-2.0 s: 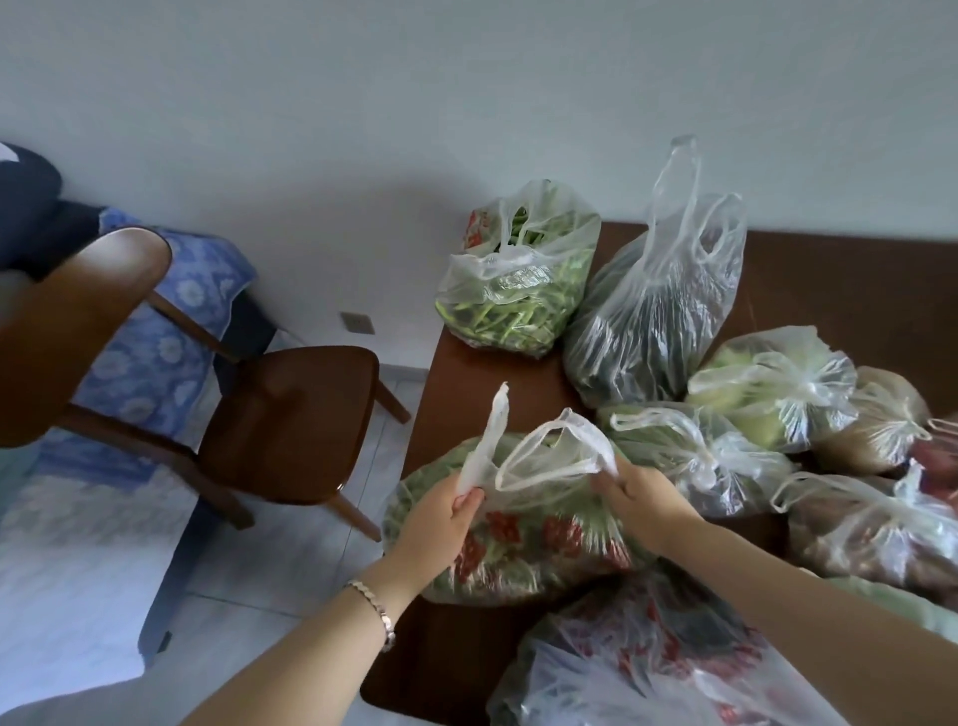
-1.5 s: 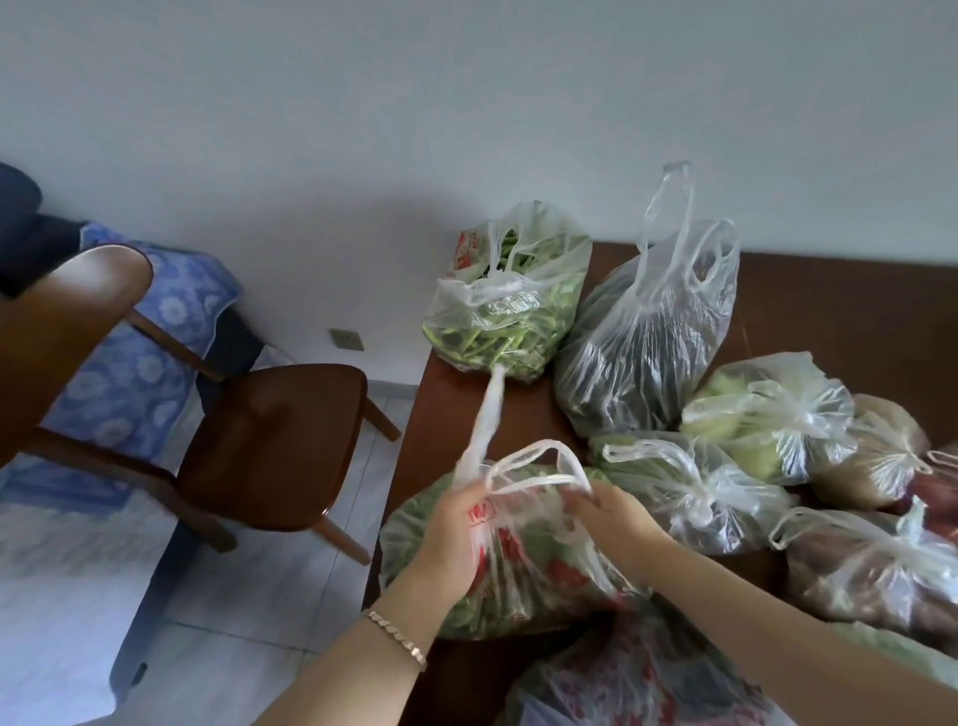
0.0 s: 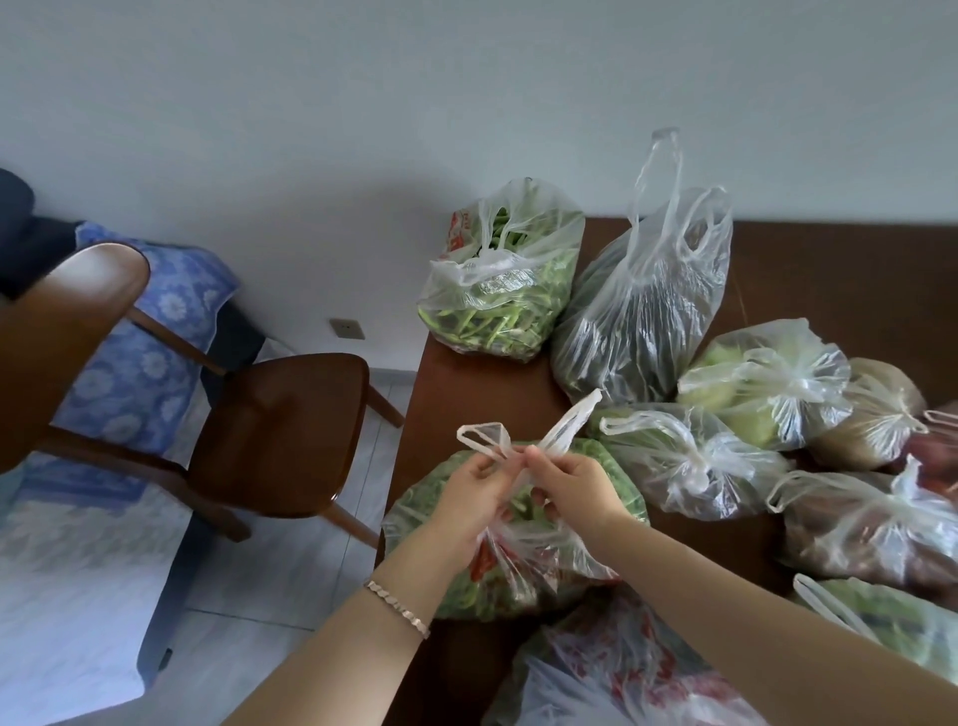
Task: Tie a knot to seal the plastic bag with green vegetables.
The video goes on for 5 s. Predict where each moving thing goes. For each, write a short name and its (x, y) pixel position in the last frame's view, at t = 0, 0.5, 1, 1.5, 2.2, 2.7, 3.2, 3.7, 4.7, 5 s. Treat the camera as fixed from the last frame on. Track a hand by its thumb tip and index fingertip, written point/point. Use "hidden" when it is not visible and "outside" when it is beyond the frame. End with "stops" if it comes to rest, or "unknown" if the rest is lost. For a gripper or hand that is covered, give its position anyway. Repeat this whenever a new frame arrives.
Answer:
left hand: (523, 445)/(530, 450) (506, 457)/(509, 477) (479, 439)/(500, 456) (440, 459)/(453, 485) (510, 467)/(506, 481) (458, 464)/(478, 477) (491, 466)/(497, 498) (531, 474)/(529, 467) (528, 486)/(530, 496) (532, 497)/(527, 515)
right hand: (524, 446)/(510, 474) (534, 494)/(535, 515) (527, 456)/(528, 481) (603, 502)/(636, 541) (540, 515)/(540, 475) (499, 493)/(509, 538) (536, 471)/(536, 504) (518, 492)/(529, 527) (529, 502)/(517, 466) (553, 541)/(524, 518)

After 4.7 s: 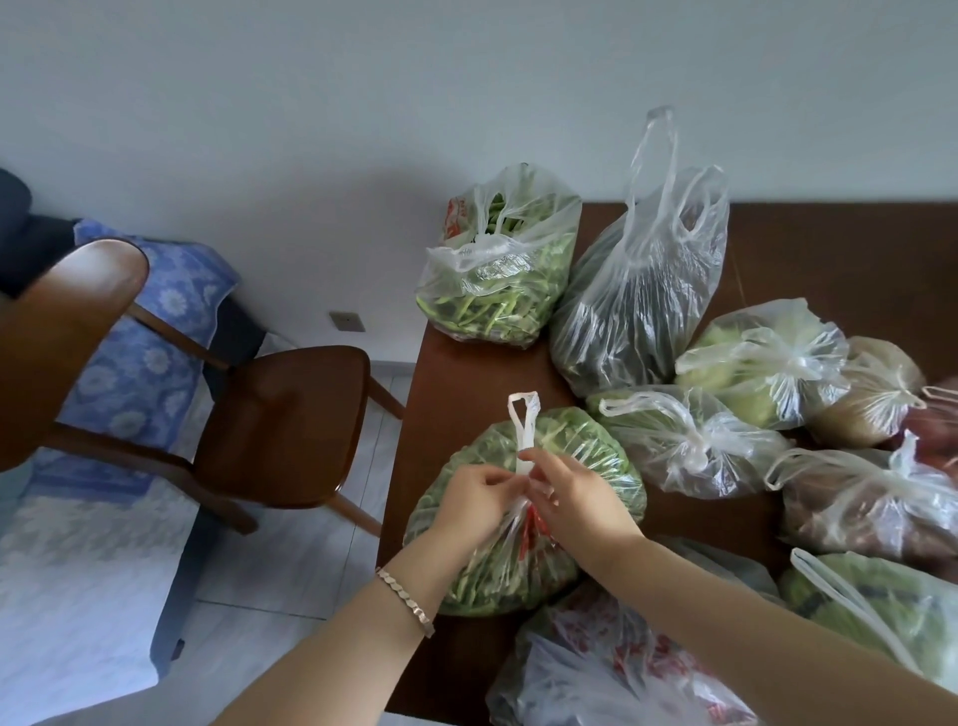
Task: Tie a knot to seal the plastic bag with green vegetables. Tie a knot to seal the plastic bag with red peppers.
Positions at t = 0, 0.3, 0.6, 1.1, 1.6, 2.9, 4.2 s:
clear plastic bag of leafy green vegetables: (521, 515) (522, 516) (521, 519) (520, 520) (519, 523) (493, 494) (535, 514)
red-printed plastic bag of peppers: (614, 659) (614, 659) (614, 659) (614, 659) (614, 659) (614, 659) (616, 557)
left hand: (527, 469)/(530, 479) (531, 479)/(527, 498) (539, 494)/(524, 507) (525, 489)/(522, 489) (517, 495)/(526, 501) (496, 467)/(481, 471) (569, 446)/(567, 448)
right hand: (529, 484)/(517, 449) (553, 522)/(524, 501) (532, 492)/(524, 479) (527, 503)/(523, 496) (517, 500)/(512, 501) (666, 510)/(656, 512) (719, 603)/(685, 471)

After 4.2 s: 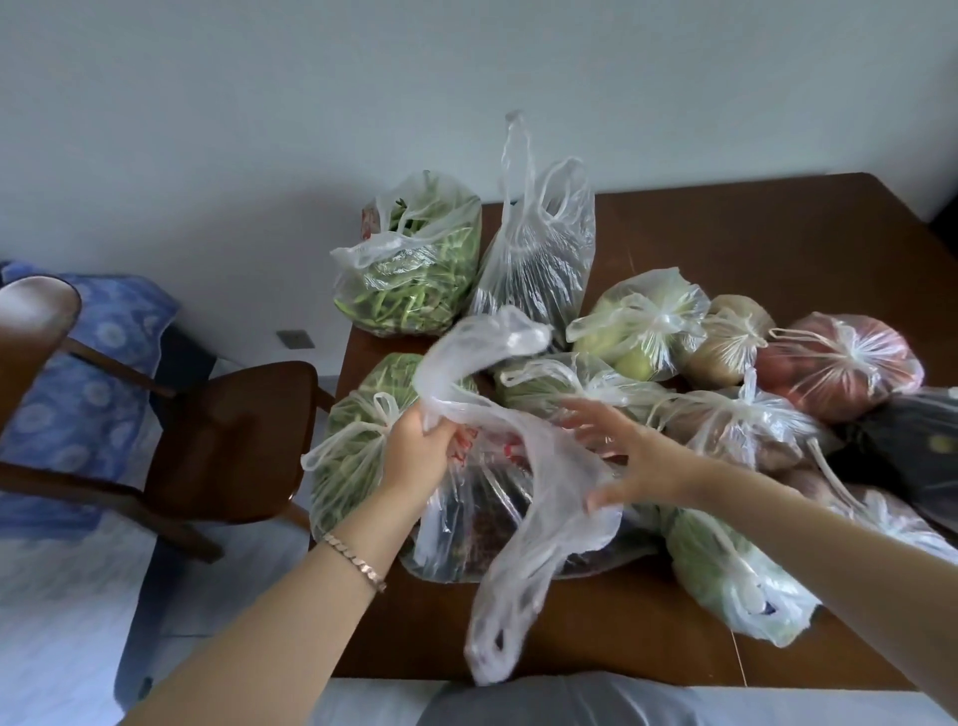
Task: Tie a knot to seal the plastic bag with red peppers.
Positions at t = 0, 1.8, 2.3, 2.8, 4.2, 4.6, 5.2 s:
red-printed plastic bag of peppers: (516, 506) (530, 562) (527, 547) (531, 560) (529, 553) (529, 542) (524, 545)
left hand: (455, 407)/(456, 410) (480, 479)/(500, 484) (451, 440)/(496, 474) (521, 466)/(532, 487) (523, 471)/(534, 470) (501, 436)/(494, 466) (505, 464)/(517, 468)
right hand: (568, 514)/(548, 415) (523, 490)/(540, 500) (573, 421)/(555, 425) (528, 485)/(509, 473) (527, 485)/(531, 509) (527, 505)/(519, 496) (518, 467)/(507, 473)

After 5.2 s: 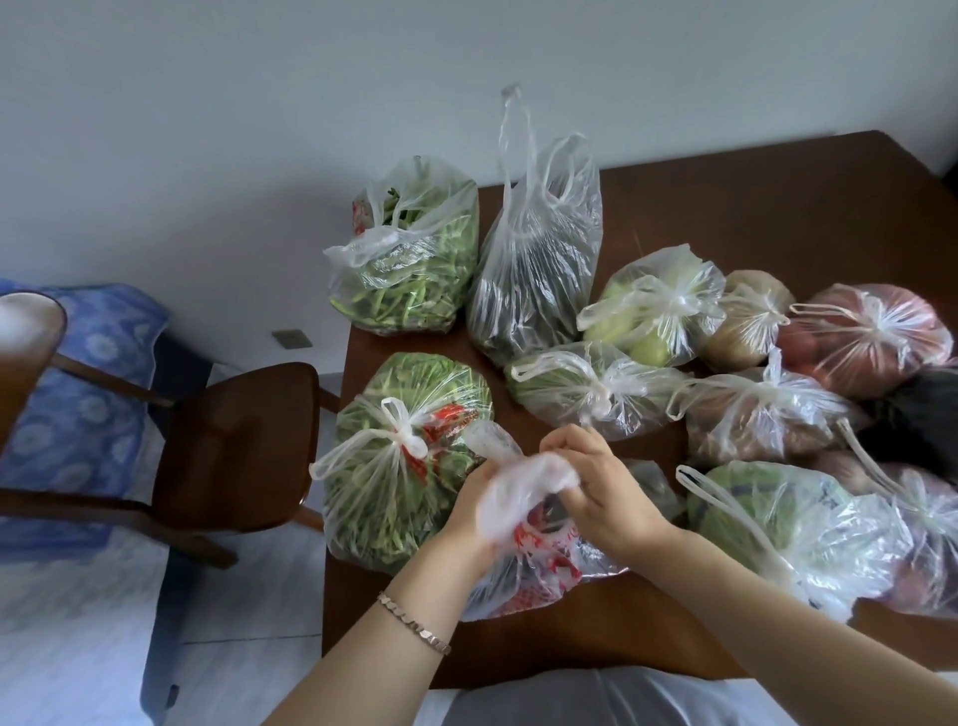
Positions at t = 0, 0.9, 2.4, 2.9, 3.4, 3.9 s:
left hand: (526, 466)/(540, 470) (574, 482)/(562, 488) (549, 404)/(561, 455) (553, 483)/(544, 489) (545, 485)/(542, 495) (549, 511)/(526, 520)
right hand: (544, 472)/(530, 477) (581, 439)/(563, 441) (512, 503)/(550, 532) (539, 475)/(534, 498) (530, 495)/(548, 462) (546, 504)/(535, 483)

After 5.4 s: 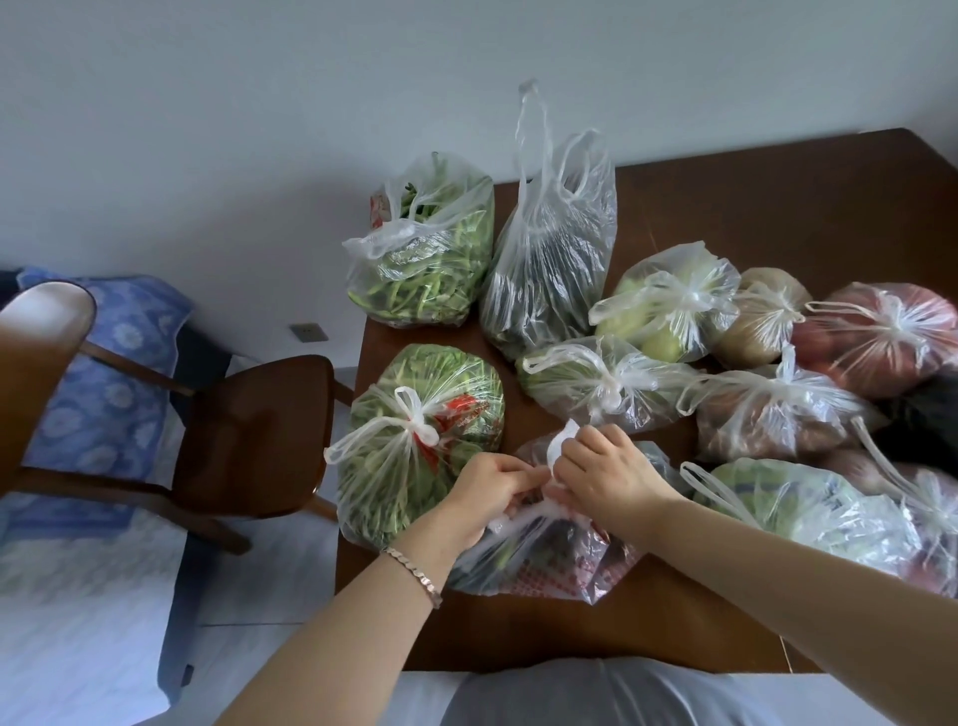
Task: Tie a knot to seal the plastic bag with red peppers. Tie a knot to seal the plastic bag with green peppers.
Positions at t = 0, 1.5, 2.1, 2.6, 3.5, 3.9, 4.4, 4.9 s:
clear plastic bag of dark green peppers: (548, 260) (568, 242) (570, 200) (569, 233) (579, 249) (577, 256) (570, 261) (581, 249)
left hand: (550, 474)/(547, 494) (565, 226)/(560, 238) (525, 176)/(542, 169) (576, 230)/(531, 196) (558, 171)/(573, 192) (525, 218)/(542, 221) (530, 213)/(549, 220) (566, 197)/(571, 220)
right hand: (551, 474)/(571, 475) (610, 182)/(627, 131) (624, 116)/(622, 143) (611, 218)/(619, 188) (594, 226)/(593, 231) (584, 248)/(574, 215) (596, 177)/(592, 193) (574, 222)/(572, 226)

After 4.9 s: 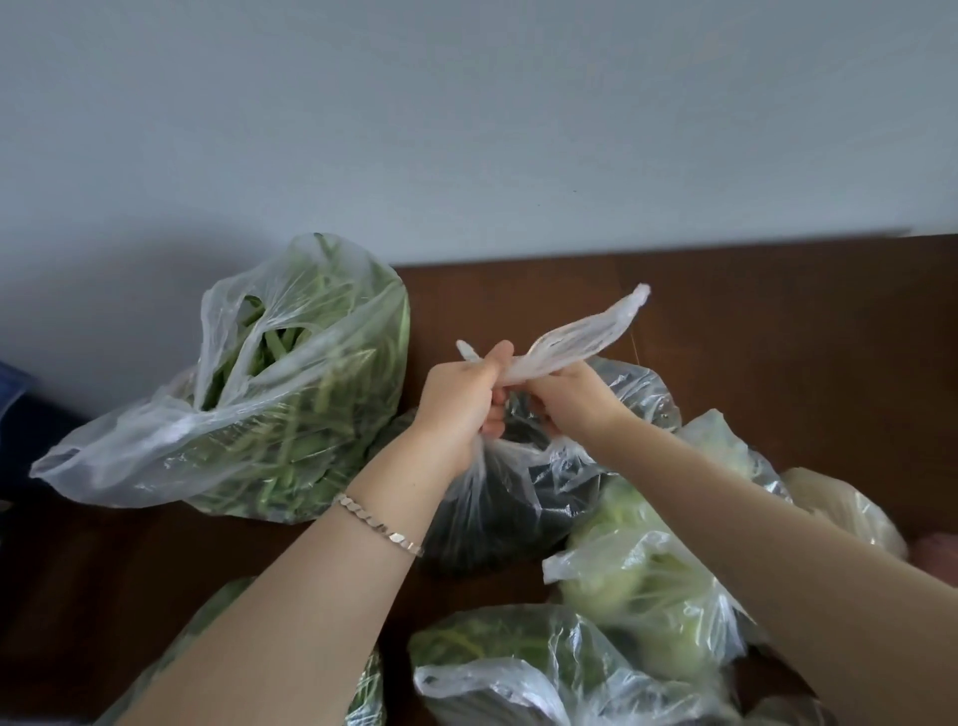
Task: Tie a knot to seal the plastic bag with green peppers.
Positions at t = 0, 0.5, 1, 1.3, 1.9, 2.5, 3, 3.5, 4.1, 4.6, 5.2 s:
clear plastic bag of dark green peppers: (524, 472) (524, 475) (517, 482) (515, 484) (507, 475) (496, 467) (492, 470) (494, 474) (503, 470) stops
left hand: (510, 340)/(515, 383) (542, 368)/(554, 365) (511, 361)/(519, 362) (486, 366)/(510, 394) (395, 361)/(413, 380) (431, 423)/(427, 437) (465, 385)/(440, 429) (472, 389)/(463, 437) (514, 325)/(485, 308) (484, 394)/(471, 414) (519, 399)/(515, 413)
right hand: (522, 381)/(516, 398) (545, 362)/(546, 388) (532, 437)/(512, 402) (559, 350)/(541, 387) (627, 364)/(612, 410) (569, 360)/(572, 400) (516, 375)/(530, 361) (526, 375)/(516, 391) (479, 380)/(494, 424) (508, 367)/(495, 390) (521, 373)/(508, 402)

